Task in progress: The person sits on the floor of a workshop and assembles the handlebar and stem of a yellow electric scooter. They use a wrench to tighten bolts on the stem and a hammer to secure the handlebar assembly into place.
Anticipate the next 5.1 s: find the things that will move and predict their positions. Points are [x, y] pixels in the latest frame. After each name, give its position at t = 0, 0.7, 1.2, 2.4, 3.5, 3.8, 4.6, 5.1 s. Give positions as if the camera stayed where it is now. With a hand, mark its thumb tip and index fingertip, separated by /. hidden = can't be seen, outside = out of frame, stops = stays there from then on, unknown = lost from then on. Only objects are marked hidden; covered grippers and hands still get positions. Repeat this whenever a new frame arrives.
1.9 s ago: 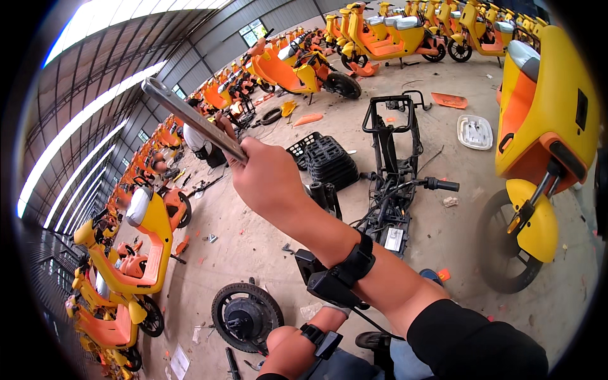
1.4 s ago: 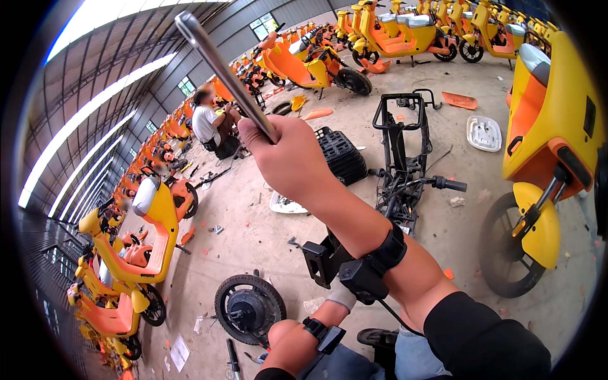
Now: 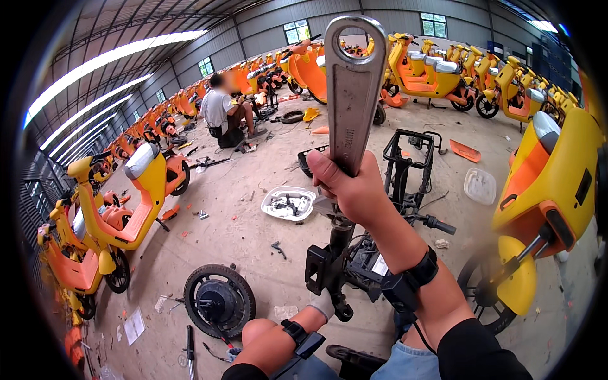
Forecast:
large silver adjustable wrench: [350, 138] [353, 136] [313, 133] [362, 132] [338, 188] [368, 148] [309, 125] [507, 316]
black steering fork column: [334, 261] [334, 260] [333, 264] [335, 261] [343, 258] [340, 261] [324, 269] [347, 253]
left hand: [322, 279]/[338, 282] [322, 281]/[339, 283] [325, 286]/[337, 283] [324, 284]/[337, 285] [327, 281]/[339, 281] [326, 284]/[339, 284] [329, 271]/[341, 270] [334, 271]/[346, 271]
right hand: [311, 154]/[319, 182] [319, 141]/[316, 142] [290, 138]/[301, 152] [326, 128]/[328, 160] [383, 163]/[365, 186] [350, 136]/[348, 164] [288, 120]/[294, 149] [552, 208]/[527, 246]

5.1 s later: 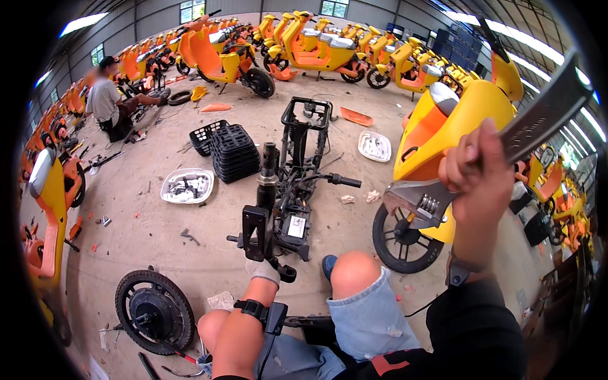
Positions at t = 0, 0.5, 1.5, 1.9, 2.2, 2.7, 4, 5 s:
large silver adjustable wrench: [503, 152] [396, 266] [401, 302] stops
black handlebar with stem and cables: [306, 179] [306, 179] [306, 179] [306, 179] [306, 179] [306, 182] [354, 132] [431, 147]
black steering fork column: [265, 218] [256, 219] [242, 225] [249, 224] [254, 230] [227, 260] [256, 229] [257, 213]
left hand: [257, 240]/[268, 237] [251, 245]/[262, 241] [244, 254]/[256, 249] [247, 246]/[260, 244] [249, 244]/[262, 242] [243, 258]/[256, 259] [246, 252]/[256, 250] [254, 248]/[264, 250]
right hand: [485, 121]/[469, 150] [395, 274]/[398, 273] [403, 300]/[409, 293] [379, 239]/[382, 238] [346, 208]/[348, 211] [287, 201]/[292, 205] [331, 150]/[331, 152] [400, 165]/[402, 159]

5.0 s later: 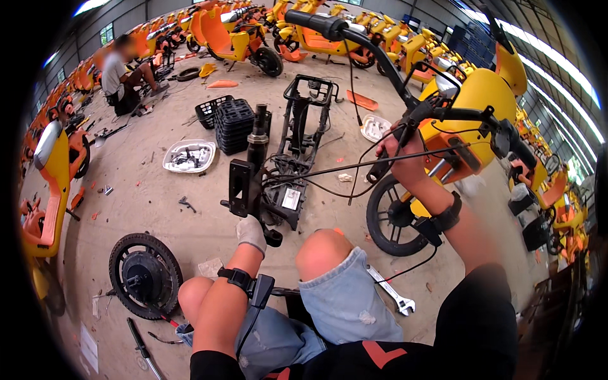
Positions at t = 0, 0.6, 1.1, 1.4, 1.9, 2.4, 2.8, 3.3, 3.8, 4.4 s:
black handlebar with stem and cables: [414, 114] [426, 123] [375, 53] [361, 56] [355, 45] [362, 40] [343, 43] [332, 42] [313, 43] [287, 29]
black steering fork column: [253, 180] [227, 185] [248, 175] [264, 172] [243, 188] [260, 189] [258, 187] [259, 182] [263, 185] [272, 181]
left hand: [247, 213]/[257, 217] [240, 201]/[249, 201] [249, 210]/[254, 212] [262, 214]/[263, 217] [232, 219]/[237, 224] [250, 219]/[254, 218] [247, 216]/[251, 218] [251, 214]/[250, 217] [252, 218]/[250, 219] [252, 220]/[255, 220]
right hand: [388, 135]/[391, 131] [394, 155]/[399, 147] [362, 95]/[369, 90] [339, 91]/[346, 92] [318, 67]/[322, 65] [329, 46]/[334, 48] [307, 51]/[314, 48] [303, 49]/[306, 53] [297, 50]/[299, 57] [274, 48]/[281, 52]

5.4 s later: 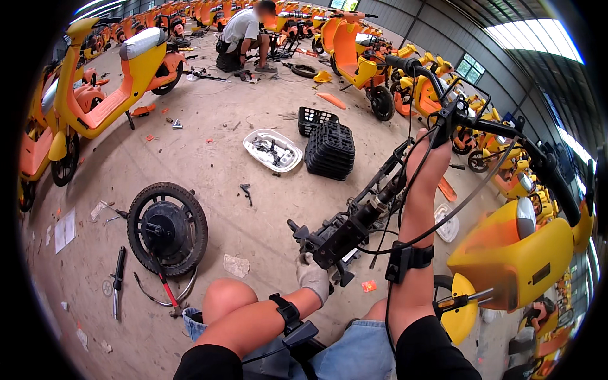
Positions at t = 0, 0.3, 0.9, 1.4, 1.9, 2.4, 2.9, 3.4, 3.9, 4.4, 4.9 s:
black handlebar with stem and cables: [444, 123] [448, 127] [442, 126] [439, 126] [439, 127] [439, 128] [442, 124] [435, 117] [434, 123] [425, 116] [425, 116]
black steering fork column: [350, 233] [354, 232] [352, 231] [349, 233] [348, 233] [347, 233] [348, 232] [340, 224] [338, 226] [334, 222] [353, 232]
left hand: [308, 253]/[310, 253] [311, 253]/[311, 255] [308, 253]/[308, 254] [310, 251]/[309, 253] [309, 252]/[309, 254] [307, 252]/[307, 253] [308, 252]/[303, 253] [290, 262]/[295, 254] [312, 254]/[295, 257] [316, 244]/[310, 247] [298, 222]/[295, 224]
right hand: [420, 129]/[427, 138] [423, 133]/[426, 142] [420, 134]/[421, 144] [420, 135]/[418, 143] [416, 136]/[419, 144] [420, 137]/[422, 148] [417, 133]/[417, 141] [410, 131]/[410, 133] [417, 138]/[408, 137] [440, 190]/[436, 186] [500, 221]/[497, 202]

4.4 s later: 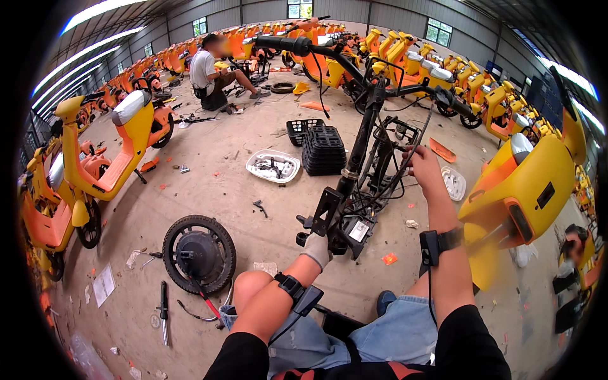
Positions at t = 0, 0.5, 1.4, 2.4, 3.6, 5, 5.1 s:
black handlebar with stem and cables: [376, 95] [376, 95] [376, 95] [398, 102] [384, 102] stops
left hand: [330, 228]/[327, 234] [305, 209]/[304, 212] [331, 162]/[335, 166] [365, 160]/[369, 162] [360, 167]/[360, 163] [333, 152]/[344, 158] [322, 149]/[339, 156]
right hand: [411, 151]/[409, 149] [433, 148]/[429, 135] [424, 163]/[415, 180] [382, 164]/[383, 158] [374, 161]/[375, 150] [388, 155]/[383, 153] [388, 157]/[383, 157]

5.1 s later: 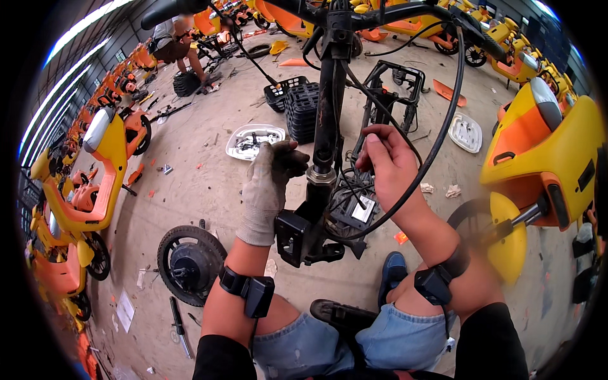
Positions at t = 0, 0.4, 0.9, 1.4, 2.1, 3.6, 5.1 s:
black handlebar with stem and cables: [337, 40] [337, 40] [337, 40] [341, 37] [329, 37] [335, 27] [334, 27]
left hand: [261, 144]/[293, 144] [259, 169]/[295, 161] [312, 178]/[317, 159] [323, 183]/[311, 167] [299, 195]/[304, 172] [300, 200]/[314, 163] [299, 202]/[308, 167]
right hand: [369, 137]/[361, 135] [375, 155]/[367, 149] [362, 144]/[356, 134] [353, 94]/[342, 82] [313, 55]/[314, 73] [306, 55]/[320, 70] [303, 58]/[319, 71]

